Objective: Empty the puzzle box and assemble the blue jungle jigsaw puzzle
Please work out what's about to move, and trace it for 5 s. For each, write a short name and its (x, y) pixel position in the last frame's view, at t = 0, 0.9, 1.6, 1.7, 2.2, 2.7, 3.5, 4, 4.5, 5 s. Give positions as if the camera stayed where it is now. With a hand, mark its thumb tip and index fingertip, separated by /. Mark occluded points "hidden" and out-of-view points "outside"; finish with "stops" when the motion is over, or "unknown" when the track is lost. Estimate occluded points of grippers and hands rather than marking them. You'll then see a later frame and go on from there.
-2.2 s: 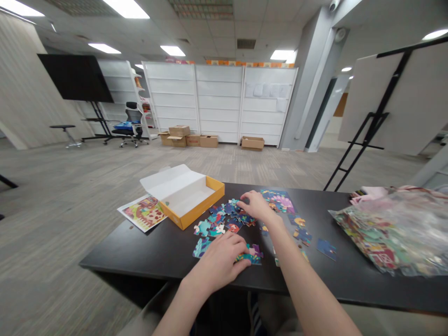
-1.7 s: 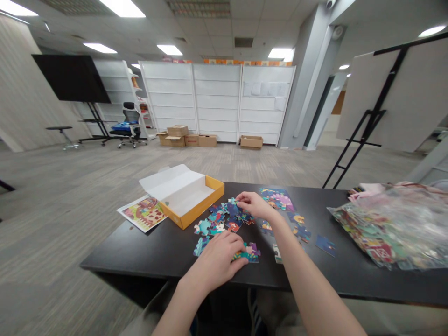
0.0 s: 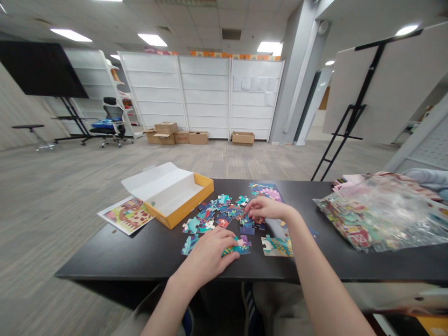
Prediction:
dark blue and purple puzzle piece: (246, 226) (257, 194) (243, 201) (243, 201) (243, 201) hidden hidden hidden hidden hidden
purple and teal puzzle piece with white patch: (207, 225) (207, 225) (207, 225) (207, 225) (207, 225) (213, 231) (219, 229) (228, 219) (256, 235) (251, 243)
left hand: (239, 254)/(241, 250) (243, 255)/(246, 248) (192, 217)/(195, 214) (196, 213)/(199, 211) (196, 216)/(199, 216) (212, 238)/(213, 236) (220, 242)/(221, 224) (226, 230)/(230, 216) (245, 256)/(246, 244) (234, 254)/(237, 243)
right hand: (250, 218)/(246, 215) (260, 194)/(260, 193) (251, 200)/(249, 200) (252, 199)/(249, 200) (249, 196)/(245, 199) (244, 199)/(241, 203) (240, 211)/(238, 211) (232, 222)/(231, 219) (255, 233)/(253, 228) (252, 238)/(253, 235)

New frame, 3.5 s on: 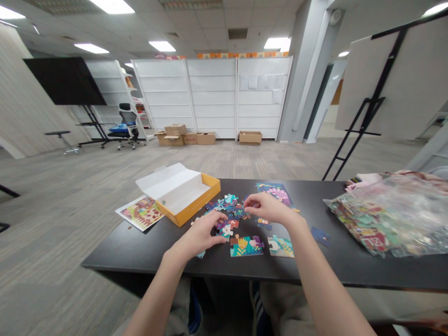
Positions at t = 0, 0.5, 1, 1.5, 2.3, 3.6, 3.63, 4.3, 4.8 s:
puzzle section with yellow flower: (246, 245) (246, 245) (246, 246) (235, 243) (244, 247) hidden hidden hidden hidden
purple and teal puzzle piece with white patch: (225, 228) (234, 218) (261, 234) (257, 242) (260, 246) (269, 247) stops
dark blue puzzle piece: hidden (298, 224) (298, 224) (298, 224) (298, 224) (298, 224) (298, 224) (322, 232) hidden
left hand: (226, 240)/(227, 223) (232, 229)/(236, 215) (251, 255)/(252, 244) (240, 252)/(243, 241) (252, 257)/(255, 245) (261, 254)/(263, 247) (261, 254)/(262, 247) (262, 254)/(263, 246) (267, 256)/(267, 244)
right hand: (246, 210)/(244, 211) (238, 221)/(237, 218) (261, 232)/(259, 227) (258, 237)/(259, 234) (261, 240)/(262, 232) (292, 212)/(290, 213) (293, 213)/(291, 214) (318, 232)/(313, 233) (299, 222)/(294, 217)

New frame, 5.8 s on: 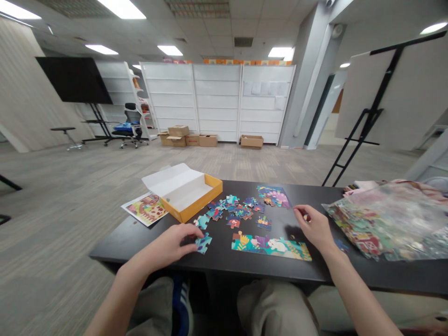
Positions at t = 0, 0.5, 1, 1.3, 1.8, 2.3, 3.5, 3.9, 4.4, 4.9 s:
teal leaf corner puzzle piece: (203, 243) (212, 240) (213, 239) (213, 239) (213, 239) (213, 239) (213, 239) (211, 240) (208, 240) (206, 241)
teal leaf edge puzzle piece: hidden hidden hidden hidden (223, 205) (221, 217) (227, 240) (224, 241) stops
left hand: (199, 245)/(204, 238) (207, 246)/(211, 237) (206, 222)/(210, 217) (222, 209)/(223, 203) (222, 210)/(222, 198) (216, 224)/(221, 207) (225, 235)/(225, 231) (224, 240)/(223, 233) (208, 247)/(212, 233) (211, 248)/(215, 241)
right hand: (295, 211)/(293, 211) (290, 217)/(288, 217) (286, 219)/(285, 220) stops

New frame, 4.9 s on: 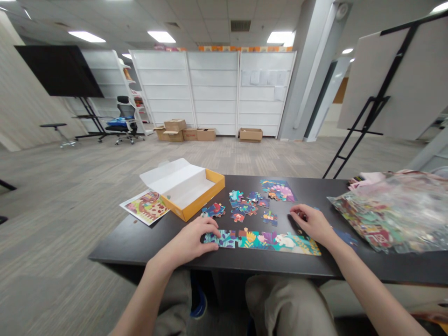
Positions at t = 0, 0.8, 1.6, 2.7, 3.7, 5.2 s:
teal leaf corner puzzle piece: (211, 239) (212, 237) (218, 240) hidden (224, 239) (224, 239)
teal leaf edge puzzle piece: (227, 239) (229, 237) (233, 239) (239, 241) stops
left hand: (217, 246)/(220, 239) (218, 245)/(222, 234) (223, 245)/(229, 240) (246, 248)/(245, 246) (221, 210)/(216, 199) (219, 213)/(214, 206)
right hand: (292, 213)/(291, 215) (291, 213)/(291, 214) (292, 213)/(291, 215) (304, 204)/(302, 208) (272, 184)/(275, 195) (242, 198)/(242, 201)

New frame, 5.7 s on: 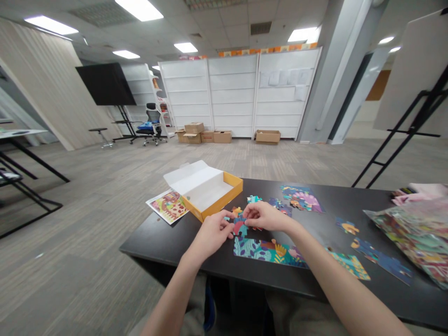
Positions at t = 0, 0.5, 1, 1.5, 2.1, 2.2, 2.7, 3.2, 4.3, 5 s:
orange and brown puzzle piece: (237, 211) (237, 211) (237, 211) (237, 213) (243, 211) (246, 210) (274, 223) (274, 231) stops
left hand: (234, 225)/(236, 219) (240, 250)/(240, 234) (244, 253)/(242, 239) (235, 216)/(231, 213) (236, 213)/(239, 208) (239, 213)/(242, 207) (259, 225)/(266, 228) (254, 221)/(262, 222) (261, 224)/(256, 216) (260, 225)/(256, 217)
right hand: (246, 224)/(246, 220) (250, 227)/(248, 224) (251, 223)/(252, 224) (272, 194)/(271, 195) (258, 206)/(257, 204) (255, 210)/(252, 204) (275, 222)/(277, 217) (274, 231)/(278, 227) (269, 219)/(263, 216) (270, 216)/(267, 214)

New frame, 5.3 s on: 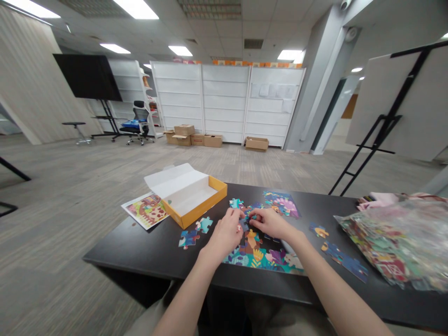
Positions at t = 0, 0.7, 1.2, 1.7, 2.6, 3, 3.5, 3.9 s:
red puzzle piece with pale spot: (240, 227) (224, 215) (225, 218) (225, 219) (227, 218) (229, 220) hidden hidden
brown patterned puzzle piece: hidden hidden hidden hidden (255, 210) (252, 210) (248, 206) (240, 216)
left hand: (237, 228)/(243, 220) (218, 215)/(229, 217) (227, 218)/(233, 218) (220, 225)/(225, 228) (226, 229)/(227, 231) (228, 226)/(226, 232) (228, 226)/(228, 225) (233, 216)/(236, 215)
right hand: (251, 221)/(249, 220) (251, 222)/(249, 222) (251, 222)/(249, 221) (252, 222)/(249, 221) (264, 208)/(263, 210) (250, 217)/(245, 207) (254, 207)/(252, 207) (246, 217)/(244, 217)

